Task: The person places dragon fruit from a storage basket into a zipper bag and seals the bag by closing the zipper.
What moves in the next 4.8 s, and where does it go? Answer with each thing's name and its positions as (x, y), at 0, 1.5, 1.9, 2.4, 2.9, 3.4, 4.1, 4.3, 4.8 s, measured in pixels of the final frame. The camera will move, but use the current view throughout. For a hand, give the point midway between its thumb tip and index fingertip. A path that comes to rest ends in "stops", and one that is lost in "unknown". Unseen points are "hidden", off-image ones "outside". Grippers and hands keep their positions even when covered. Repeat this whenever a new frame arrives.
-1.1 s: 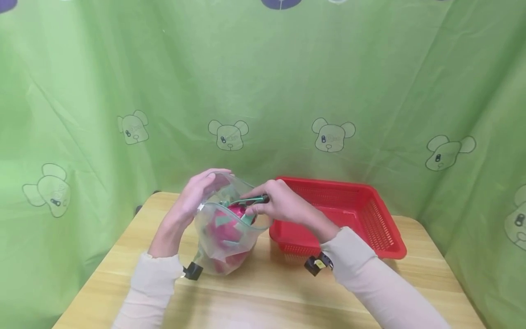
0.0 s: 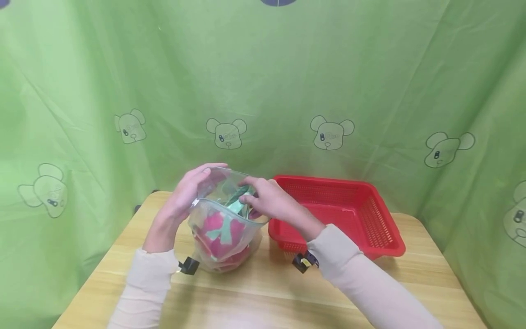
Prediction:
pink dragon fruit: (224, 232) (227, 231) (226, 232) (224, 230) (225, 228) (223, 235) (213, 262) (214, 266) (226, 254)
clear printed zipper bag: (227, 222) (229, 215) (229, 214) (230, 215) (232, 218) (234, 225) (227, 251) (228, 255) (231, 252)
left hand: (232, 168) (220, 174) (218, 189) (213, 184) (212, 182) (210, 188) (218, 224) (219, 233) (227, 247)
right hand: (252, 194) (276, 164) (272, 173) (278, 181) (285, 175) (282, 187) (267, 222) (268, 227) (270, 240)

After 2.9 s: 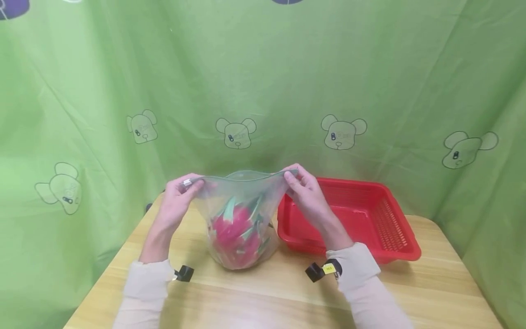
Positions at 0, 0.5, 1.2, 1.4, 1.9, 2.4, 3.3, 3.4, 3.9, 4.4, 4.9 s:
pink dragon fruit: (233, 228) (231, 235) (221, 261) (222, 265) (235, 253) (235, 245) (239, 221) (238, 218) (237, 215) stops
clear printed zipper bag: (241, 218) (243, 225) (236, 252) (236, 256) (240, 253) (240, 244) (243, 220) (242, 219) (244, 217) (243, 221) (241, 222)
left hand: (221, 182) (219, 187) (226, 224) (228, 233) (235, 247) (235, 242) (237, 220) (237, 218) (239, 216) (226, 230) (209, 244)
right hand: (295, 175) (292, 188) (277, 223) (277, 228) (279, 241) (275, 244) (271, 238) (271, 237) (271, 235) (277, 245) (283, 252)

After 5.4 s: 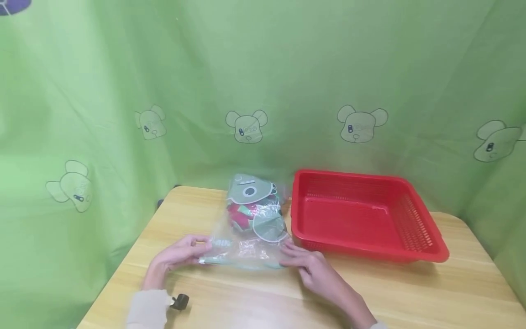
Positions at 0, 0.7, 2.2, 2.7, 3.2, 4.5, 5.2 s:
right hand: (300, 259) (302, 270) (236, 265) (237, 264) (226, 263) (228, 260) (233, 261)

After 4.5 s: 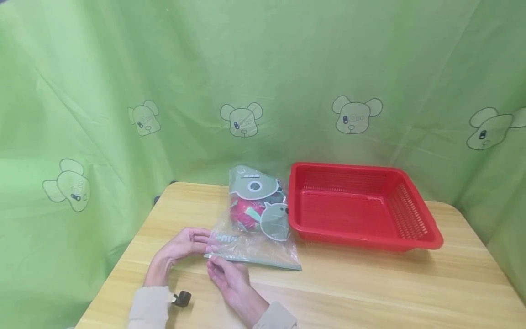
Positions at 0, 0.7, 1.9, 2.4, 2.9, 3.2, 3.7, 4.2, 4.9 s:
right hand: (227, 254) (232, 255) (243, 260) (248, 261) (253, 262) (255, 262) (261, 262) (265, 261) (268, 262)

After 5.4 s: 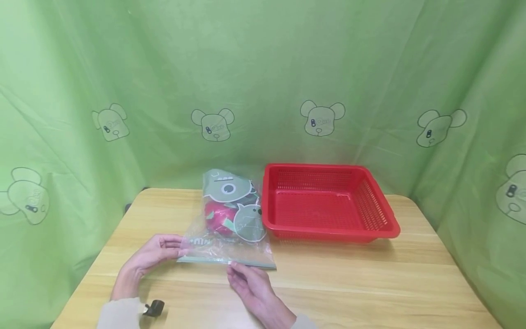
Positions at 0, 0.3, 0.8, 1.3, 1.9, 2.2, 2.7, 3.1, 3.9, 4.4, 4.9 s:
right hand: (246, 262) (247, 262) (252, 261) (259, 260) (263, 260) (265, 260) (269, 259) (272, 259) (281, 259) (286, 259) (287, 259)

